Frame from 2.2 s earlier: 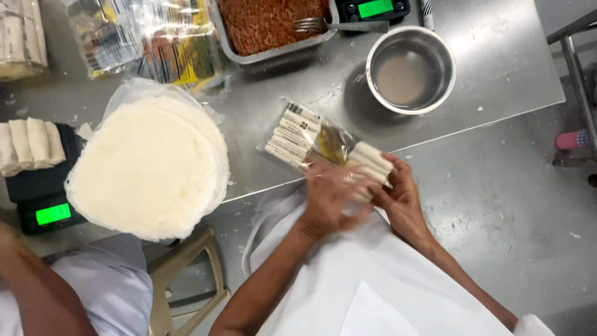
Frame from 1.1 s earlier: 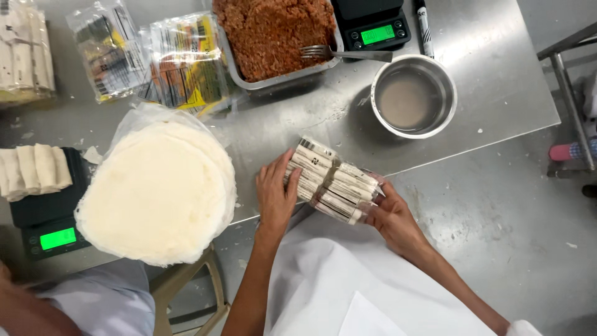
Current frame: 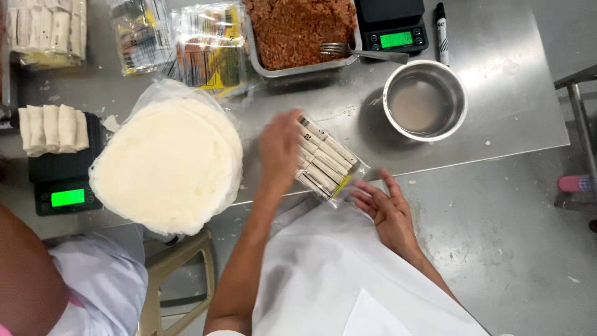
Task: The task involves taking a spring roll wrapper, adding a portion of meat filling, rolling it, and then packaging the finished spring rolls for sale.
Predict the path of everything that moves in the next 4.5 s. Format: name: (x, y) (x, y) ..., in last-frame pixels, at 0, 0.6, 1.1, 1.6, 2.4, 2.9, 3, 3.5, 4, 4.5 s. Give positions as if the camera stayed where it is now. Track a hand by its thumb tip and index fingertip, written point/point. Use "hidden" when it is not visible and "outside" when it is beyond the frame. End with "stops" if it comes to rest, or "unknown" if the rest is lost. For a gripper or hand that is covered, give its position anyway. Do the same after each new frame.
clear printed packet of spring rolls: (325, 161) (321, 160) outside outside (452, 73) stops
thin white spring roll wrapper: hidden hidden hidden hidden (281, 214) (306, 136) (315, 140) (320, 138) (318, 139) (321, 135)
left hand: (306, 129)/(312, 115) (314, 157)/(279, 118) (299, 157)/(286, 138) (306, 157)/(296, 146) (250, 205)/(258, 197) (250, 162)/(277, 152) (269, 162)/(285, 150) (298, 170)/(296, 160) (301, 177)/(290, 158) (295, 179)/(290, 155)
right hand: (374, 195)/(380, 166) (348, 179)/(339, 173) outside outside (309, 218)/(296, 169) (349, 164)/(322, 165) (349, 163)/(324, 160) (310, 167)/(308, 166) (309, 171)/(309, 170) (303, 168)/(302, 154)

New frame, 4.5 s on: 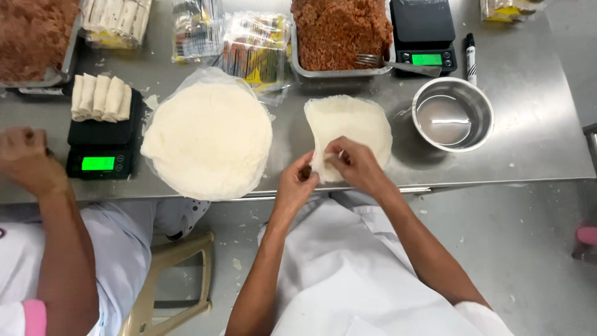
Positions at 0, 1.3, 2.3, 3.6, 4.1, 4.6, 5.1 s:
thin white spring roll wrapper: (349, 133) (341, 123) (331, 132) (322, 155) (345, 148) (334, 122) (331, 125)
thin sheaf of round wrappers: hidden hidden hidden (307, 157) (206, 137) (205, 142) (205, 142)
left hand: (317, 174)/(315, 151) (307, 146)/(307, 152) (307, 145)/(306, 119) (298, 120)/(303, 118) (252, 131)/(198, 90) (326, 145)/(324, 137) (342, 165)/(333, 157)
right hand: (328, 162)/(329, 149) (316, 124)/(310, 118) (330, 113)/(327, 106) (323, 121)/(327, 115) (342, 122)/(344, 129) (375, 123)/(365, 116) (405, 55)/(398, 53)

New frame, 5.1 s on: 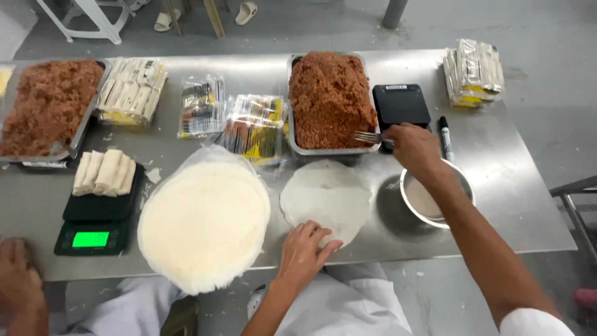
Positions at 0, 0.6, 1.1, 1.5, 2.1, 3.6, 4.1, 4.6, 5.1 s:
thin white spring roll wrapper: (326, 201) (326, 201) (326, 201) (326, 201) (326, 201) (325, 207) (327, 209) (328, 213) (329, 216)
metal fork: (384, 140) (355, 133) (363, 173) (355, 216) (368, 135) (377, 138) stops
portion of minced meat filling: hidden hidden (338, 170) (328, 218) (326, 216) hidden hidden hidden hidden
left hand: (338, 241)/(329, 232) (330, 232)/(317, 210) (333, 235)/(302, 197) (335, 228)/(316, 188) (326, 237)/(321, 239) (329, 231)/(334, 223) (338, 237)/(338, 231) (342, 245)/(337, 222) (325, 244)/(327, 235)
right hand: (389, 138)/(383, 135) (374, 135)/(353, 130) (379, 189)/(365, 176) (369, 224)/(356, 220) (373, 140)/(364, 133) (347, 242)/(334, 237) (406, 186)/(388, 182) (344, 193)/(324, 187) (342, 244)/(335, 235)

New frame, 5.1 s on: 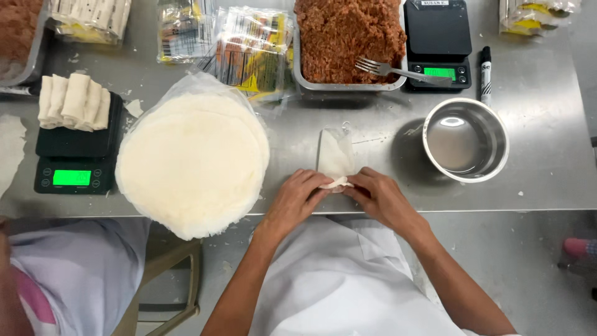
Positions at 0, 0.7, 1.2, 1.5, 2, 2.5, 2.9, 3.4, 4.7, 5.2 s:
thin white spring roll wrapper: (336, 162) (335, 151) (334, 143) (331, 136) (349, 125) (449, 15) (445, 27) stops
thin white spring roll wrapper: hidden hidden hidden hidden hidden hidden (206, 161) (339, 167) (345, 155) (345, 151)
thin sheaf of round wrappers: (192, 164) (192, 164) (192, 164) (192, 164) (192, 164) (192, 164) (200, 162) (336, 167) (343, 156) (343, 153)
left hand: (329, 192)/(332, 182) (336, 163)/(335, 163) (332, 154)/(330, 148) (328, 150)/(331, 136) (340, 124)/(344, 108) (186, 116)/(150, 95) (186, 129)/(181, 127) (258, 139)/(297, 132) (315, 174)/(317, 169) (315, 182)/(314, 165)
right hand: (348, 192)/(341, 182) (348, 167)/(340, 157) (342, 156)/(336, 146) (352, 163)/(331, 138) (344, 138)/(345, 114) (440, 18)/(454, 11) (420, 99)/(417, 81) (360, 143)/(362, 129) (333, 178)/(329, 177) (333, 174)/(333, 151)

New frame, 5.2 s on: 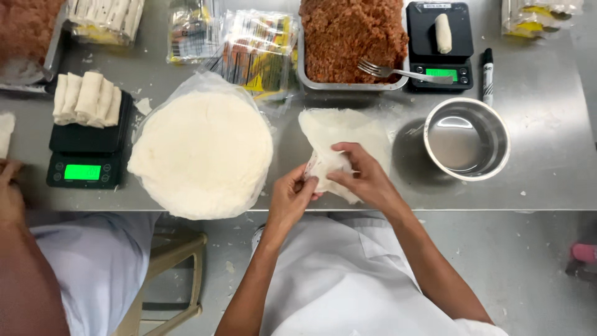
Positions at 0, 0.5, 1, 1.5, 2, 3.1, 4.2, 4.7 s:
thin white spring roll wrapper: (345, 149) (343, 160) (328, 161) (370, 149) (374, 107) (337, 150) stops
thin sheaf of round wrappers: (343, 152) (337, 167) (319, 168) (197, 161) (195, 156) stops
metal fork: (404, 73) (404, 73) (404, 73) (404, 73) (404, 73) (372, 98) (409, 104) (369, 159)
portion of minced meat filling: hidden hidden hidden hidden hidden hidden (377, 99) (341, 161)
left hand: (315, 180)/(315, 164) (308, 157)/(315, 147) (305, 135)/(308, 133) (183, 148)/(137, 123) (337, 118)/(345, 114) (335, 180)/(331, 168) (342, 185)/(319, 144) (339, 185)/(318, 140)
right hand: (333, 172)/(334, 150) (354, 156)/(352, 141) (338, 139)/(339, 132) (380, 128)/(389, 145) (403, 118)/(400, 107) (361, 107)/(367, 112) (436, 118)/(423, 109) (391, 166)/(377, 161)

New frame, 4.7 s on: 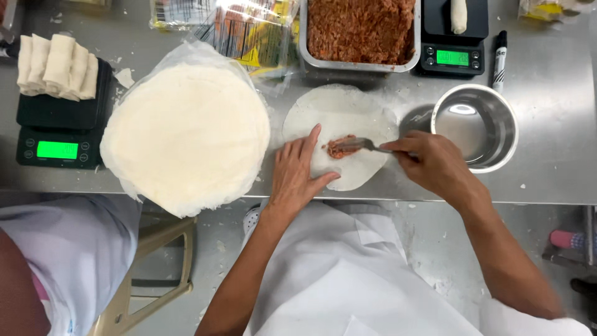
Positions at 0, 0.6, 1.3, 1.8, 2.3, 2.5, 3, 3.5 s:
thin white spring roll wrapper: (338, 136) (338, 136) (343, 118) (326, 115) (341, 143) (342, 143) (337, 143) (340, 139)
metal fork: (371, 146) (404, 57) (415, 63) stops
left hand: (338, 172)/(319, 123) (341, 190)/(334, 185) (340, 143)/(339, 138) (331, 157)/(330, 135) (342, 167)/(349, 156) (349, 172)/(349, 153) (351, 182)/(353, 161) (338, 160)/(341, 154)
right hand: (395, 154)/(381, 148) (411, 60)/(401, 50) (365, 147)/(367, 142) (360, 146)/(350, 132) (370, 172)/(358, 163) (467, 131)/(449, 120) (371, 122)/(339, 116) (352, 164)/(347, 153)

